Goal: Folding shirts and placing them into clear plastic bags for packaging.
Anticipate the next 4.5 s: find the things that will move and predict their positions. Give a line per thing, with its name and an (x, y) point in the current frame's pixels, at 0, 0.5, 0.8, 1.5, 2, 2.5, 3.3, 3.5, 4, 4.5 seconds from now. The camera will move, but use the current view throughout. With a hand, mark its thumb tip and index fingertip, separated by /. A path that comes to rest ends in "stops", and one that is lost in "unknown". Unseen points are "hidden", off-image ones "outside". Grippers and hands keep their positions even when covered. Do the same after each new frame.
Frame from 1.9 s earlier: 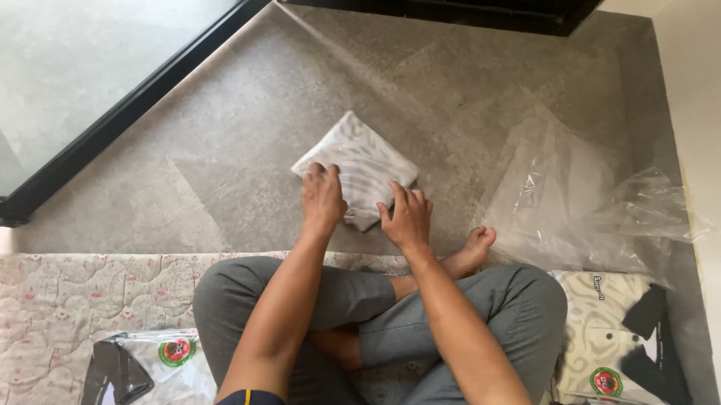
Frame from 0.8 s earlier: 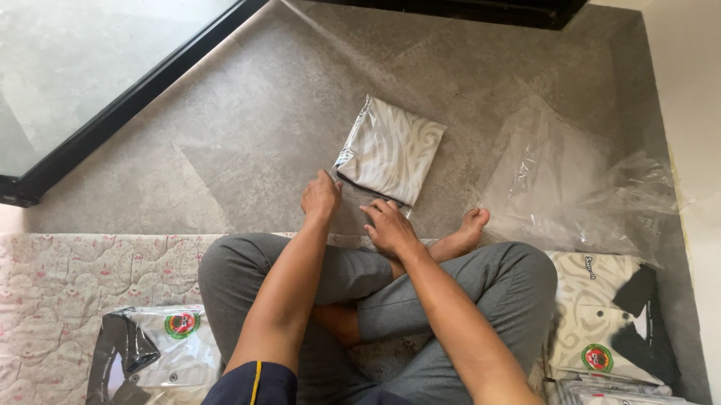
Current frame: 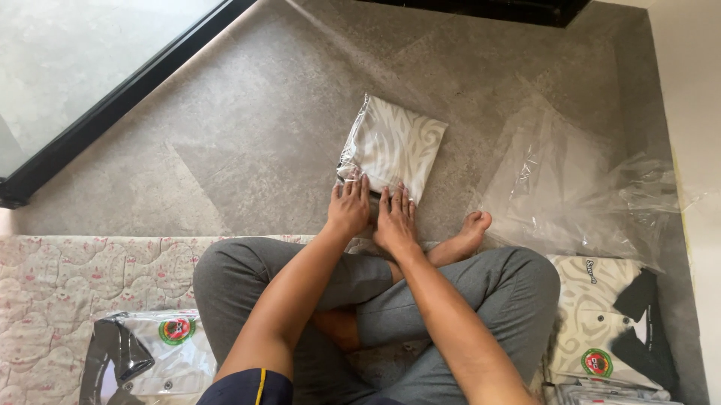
left hand: (369, 216)/(362, 177) (366, 204)/(349, 175) (364, 208)/(352, 189) (399, 203)/(411, 193) (411, 188)/(417, 181) (407, 187)/(410, 182) (395, 217)/(409, 193) (389, 222)/(407, 195) (378, 221)/(360, 178) (380, 212)/(359, 173)
right hand: (380, 232)/(387, 189) (382, 226)/(387, 187) (384, 221)/(394, 187) (371, 230)/(401, 203) (377, 224)/(407, 195) (376, 223)/(405, 196) (386, 236)/(401, 217) (383, 234)/(397, 219) (382, 241)/(396, 210) (378, 237)/(394, 211)

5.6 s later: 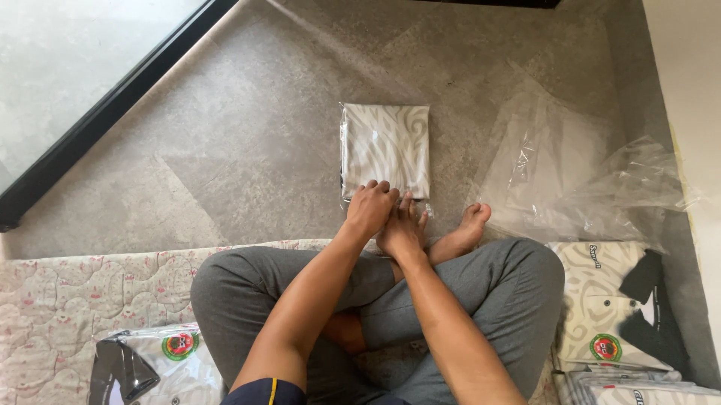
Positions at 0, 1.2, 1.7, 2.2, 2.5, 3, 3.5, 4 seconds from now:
left hand: (393, 204)/(390, 201) (338, 195)/(324, 192) (334, 201)/(330, 202) (334, 201)/(327, 204) (334, 200)/(323, 195) (338, 204)/(323, 191) (355, 203)/(346, 171) (372, 189)/(357, 164)
right hand: (384, 229)/(394, 199) (407, 204)/(409, 204) (423, 200)/(432, 190) (422, 200)/(426, 198) (429, 196)/(431, 192) (423, 202)/(432, 193) (403, 209)/(416, 179) (371, 218)/(390, 183)

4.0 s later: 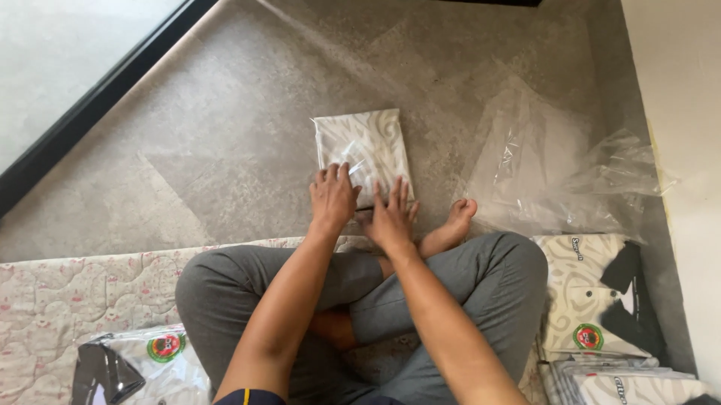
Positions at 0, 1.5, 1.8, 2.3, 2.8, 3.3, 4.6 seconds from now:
left hand: (359, 189)/(343, 165) (409, 164)/(400, 131) (409, 153)/(399, 126) (382, 171)/(377, 138) (369, 161)/(368, 129) (295, 164)/(269, 140) (323, 210)/(306, 195)
right hand: (358, 218)/(377, 184) (348, 226)/(372, 193) (350, 226)/(371, 192) (347, 232)/(371, 197) (347, 231)/(369, 196) (347, 233)/(370, 199) (415, 204)/(423, 187)

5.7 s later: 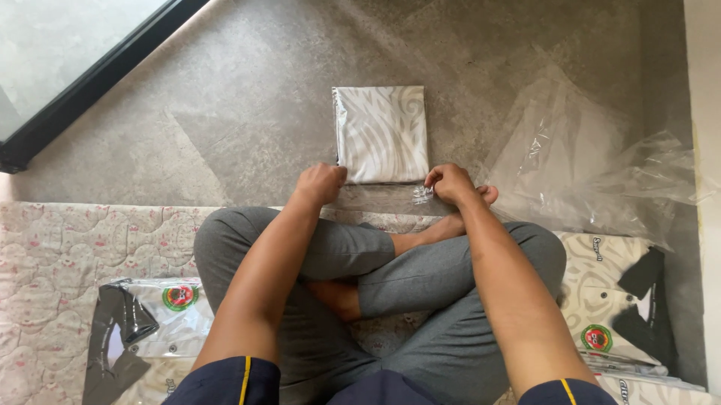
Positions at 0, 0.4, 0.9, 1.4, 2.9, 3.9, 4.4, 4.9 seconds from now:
left hand: (337, 185)/(339, 184) (332, 181)/(334, 183) (339, 184)/(341, 179) (334, 177)/(335, 175) (328, 170)/(331, 168) (340, 171)/(339, 168) stops
right hand: (439, 190)/(426, 188) (430, 191)/(424, 185) (428, 182)/(428, 179) (432, 178)/(432, 176) (428, 174)/(429, 170) (422, 186)/(424, 174) (424, 180)/(424, 172) (428, 170)/(428, 167)

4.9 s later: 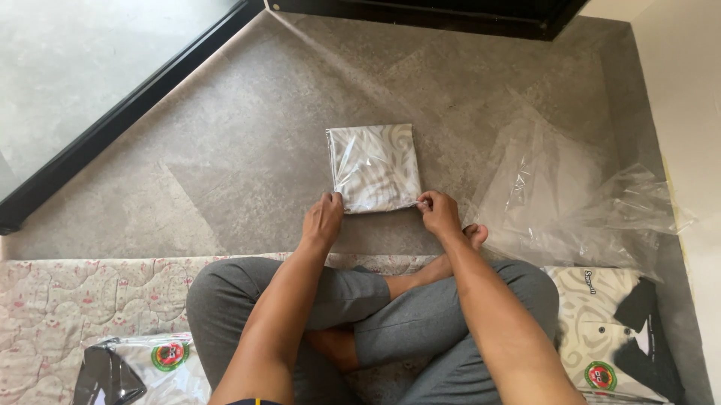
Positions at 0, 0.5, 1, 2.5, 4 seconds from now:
folded polo shirt in clear plastic bag: (374, 169) (379, 165) (390, 217) (381, 200) (381, 194)
left hand: (332, 210)/(334, 206) (341, 199)/(334, 190) (338, 182)/(335, 187) (344, 149)/(333, 159) (367, 154)/(353, 136)
right hand: (420, 206)/(419, 203) (429, 189)/(429, 190) (454, 181)/(443, 190) (415, 155)/(423, 158) (409, 154)/(416, 158)

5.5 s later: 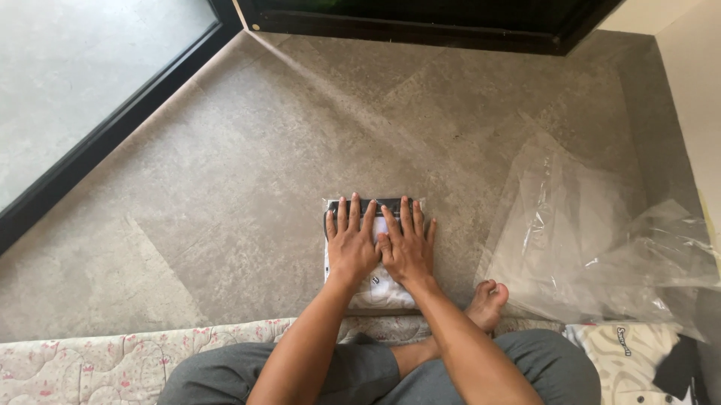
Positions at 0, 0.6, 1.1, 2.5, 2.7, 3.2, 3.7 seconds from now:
right hand: (380, 233)/(383, 209) (380, 234)/(383, 209) (381, 234)/(383, 210) (369, 267)/(387, 231) (368, 264)/(395, 231) (368, 263)/(394, 231) (375, 261)/(395, 233)

